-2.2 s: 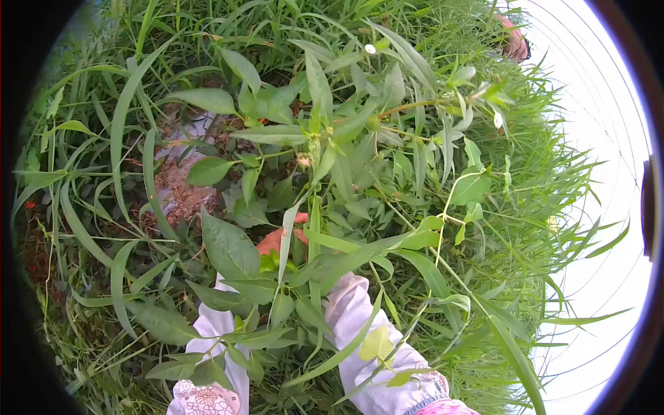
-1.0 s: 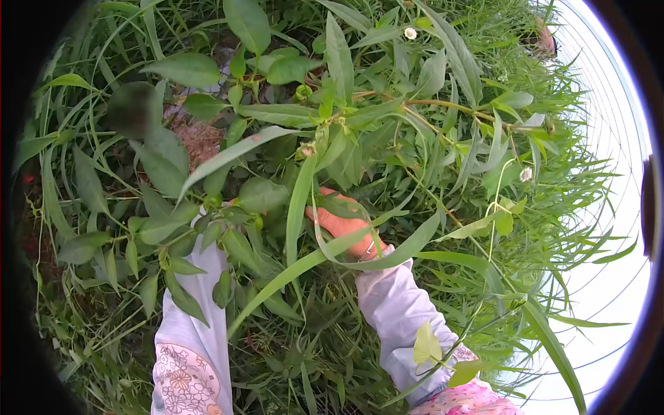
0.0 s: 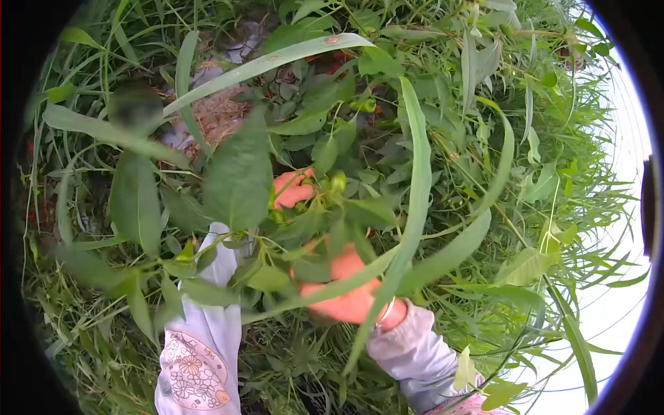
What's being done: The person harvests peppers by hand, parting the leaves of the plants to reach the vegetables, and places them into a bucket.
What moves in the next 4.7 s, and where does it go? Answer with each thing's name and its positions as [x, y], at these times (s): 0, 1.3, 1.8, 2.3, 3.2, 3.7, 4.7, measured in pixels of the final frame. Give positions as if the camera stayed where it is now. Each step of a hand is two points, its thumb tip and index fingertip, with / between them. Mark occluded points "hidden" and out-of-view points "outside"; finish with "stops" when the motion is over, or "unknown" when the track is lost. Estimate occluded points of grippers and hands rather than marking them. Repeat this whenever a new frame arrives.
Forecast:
handful of green peppers: [282, 207] [265, 288] [229, 342] [208, 410] hidden hidden hidden
left hand: [313, 185]/[322, 178] [270, 283]/[274, 269] [230, 340]/[236, 323] outside/[208, 396] outside unknown
right hand: [304, 283]/[297, 267] [243, 55]/[282, 27] [225, 114]/[251, 107] [338, 172]/[331, 169] unknown

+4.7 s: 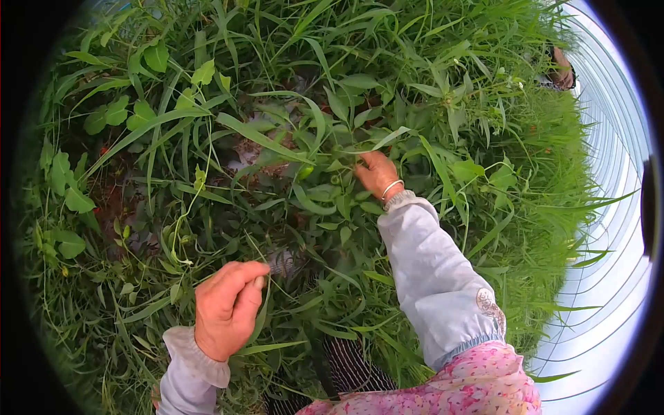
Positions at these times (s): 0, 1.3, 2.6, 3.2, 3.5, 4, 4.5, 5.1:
left hand: [258, 283]/[262, 272] [355, 244]/[360, 228] [363, 273]/[365, 255] [369, 271]/[365, 264] [368, 271]/[366, 257] [367, 274]/[364, 262] [352, 275]/[356, 258] [313, 249]/[318, 239]
right hand: [355, 171]/[358, 152] [372, 254]/[364, 246] [409, 150]/[406, 154] [377, 103]/[378, 100] [431, 121]/[430, 116] [418, 127]/[417, 127] [404, 186]/[405, 189] [350, 208]/[348, 198]

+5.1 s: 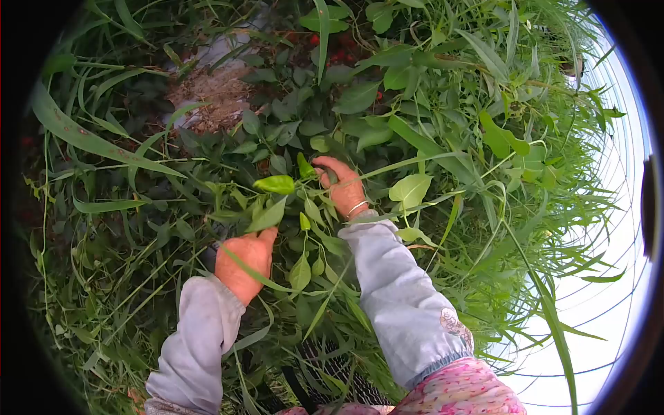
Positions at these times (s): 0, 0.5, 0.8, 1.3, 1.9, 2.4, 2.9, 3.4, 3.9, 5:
handful of green peppers: [275, 185] [308, 164] [332, 177] [333, 173] hidden hidden hidden hidden hidden hidden
left hand: [263, 245]/[271, 228] [298, 150]/[300, 140] [307, 194]/[323, 163] [340, 212]/[340, 202] [334, 189]/[344, 179] [318, 185]/[314, 171] [284, 191]/[288, 181] [300, 218]/[303, 213] [321, 226]/[322, 221] [319, 224]/[320, 219]
right hand: [319, 175]/[317, 160] [337, 183]/[336, 166] [336, 191]/[337, 172] [349, 185]/[342, 173] [348, 194]/[346, 179] [323, 204]/[323, 187] [295, 224]/[285, 206] [348, 146]/[353, 142] [335, 121]/[335, 112] [320, 115]/[326, 114]

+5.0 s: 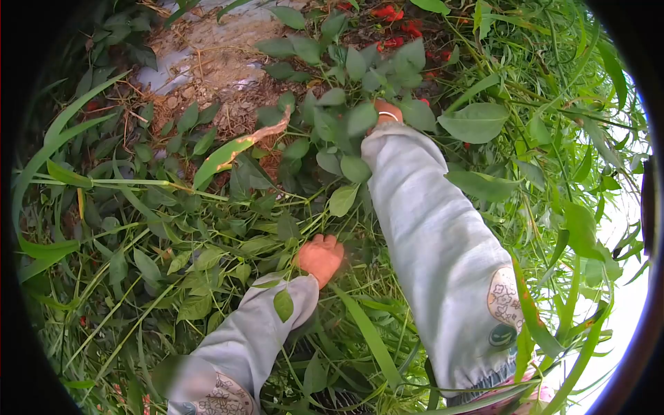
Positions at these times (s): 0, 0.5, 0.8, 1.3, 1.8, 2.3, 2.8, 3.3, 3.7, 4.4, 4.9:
handful of green peppers: hidden hidden hidden hidden hidden hidden [340, 265] [316, 193] [309, 187] [335, 186] [328, 188]
handful of red and green peppers: hidden [404, 127] [409, 167] [384, 154] [395, 164] [382, 165] [367, 165] [350, 166] [347, 189] [358, 203] [361, 201]
left hand: [331, 257]/[332, 251] [320, 257]/[327, 244] [301, 255]/[306, 239] [295, 250]/[302, 233] [304, 253]/[309, 237] [305, 256]/[311, 242] [354, 276]/[367, 239] [318, 206]/[311, 181] [326, 178]/[324, 151] [351, 168]/[348, 163] [343, 170]/[341, 144]
right hand: [357, 112]/[363, 111] [404, 112]/[397, 111] [411, 143]/[408, 145] [380, 138]/[374, 131] [394, 161]/[390, 154] [340, 112]/[341, 106] [338, 182]/[334, 172] [343, 181]/[339, 163] [349, 199]/[340, 180] [356, 207]/[349, 192] [354, 204]/[348, 190]

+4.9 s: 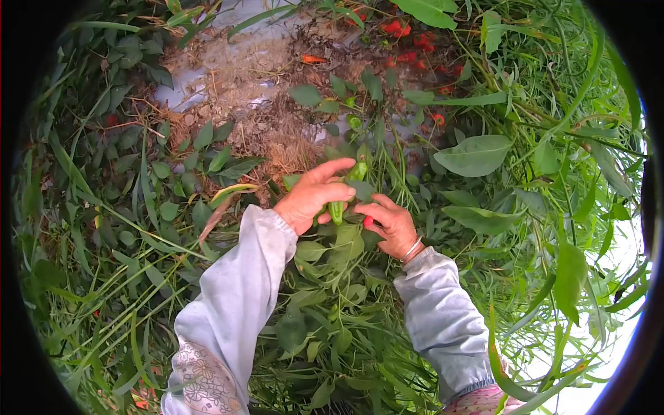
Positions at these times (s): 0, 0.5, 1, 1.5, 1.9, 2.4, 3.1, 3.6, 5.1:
handful of green peppers: [336, 210] [380, 236] [378, 239] [376, 241] [374, 243] [363, 235] [345, 221] [199, 239] hidden
handful of red and green peppers: [369, 222] [443, 172] [336, 126] [343, 147] [342, 148] [341, 154] [355, 146] [233, 224] hidden
left hand: [350, 194]/[351, 166] [382, 248]/[386, 215] [387, 260]/[382, 242] [387, 254]/[379, 239] [382, 252]/[376, 232] [376, 257]/[374, 239] [349, 239]/[347, 202] [186, 246]/[202, 196] outside
right hand: [363, 225]/[357, 211] [432, 174]/[440, 153] [344, 136]/[347, 127] [352, 152]/[354, 146] [351, 159]/[343, 144] [347, 153]/[350, 150] [366, 151]/[350, 139] [234, 241]/[237, 219] outside

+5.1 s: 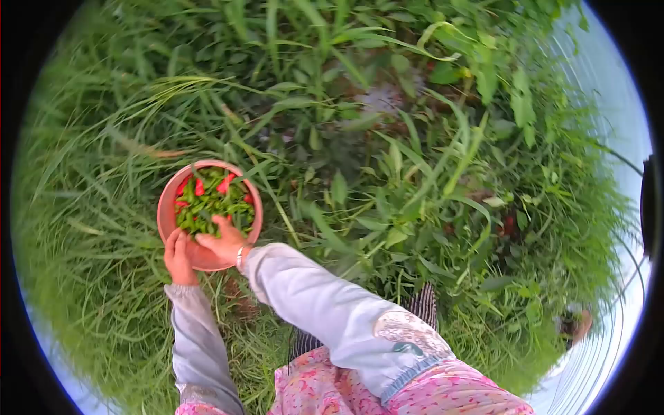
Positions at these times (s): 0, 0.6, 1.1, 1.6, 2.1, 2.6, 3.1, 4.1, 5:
left hand: [181, 236]/[181, 230] [217, 247]/[210, 228] [290, 197]/[293, 182] [390, 247]/[393, 215] [447, 268]/[453, 247] [398, 194]/[400, 190] [342, 200]/[341, 202] [397, 208]/[401, 199] [393, 216]/[391, 210]
right hand: [201, 237]/[218, 214] [214, 219]/[222, 206] [426, 206]/[439, 179] [450, 257]/[453, 238] [463, 226]/[470, 201] [453, 226]/[448, 214] [461, 222]/[456, 210] [438, 225]/[436, 215] [407, 203]/[402, 198]

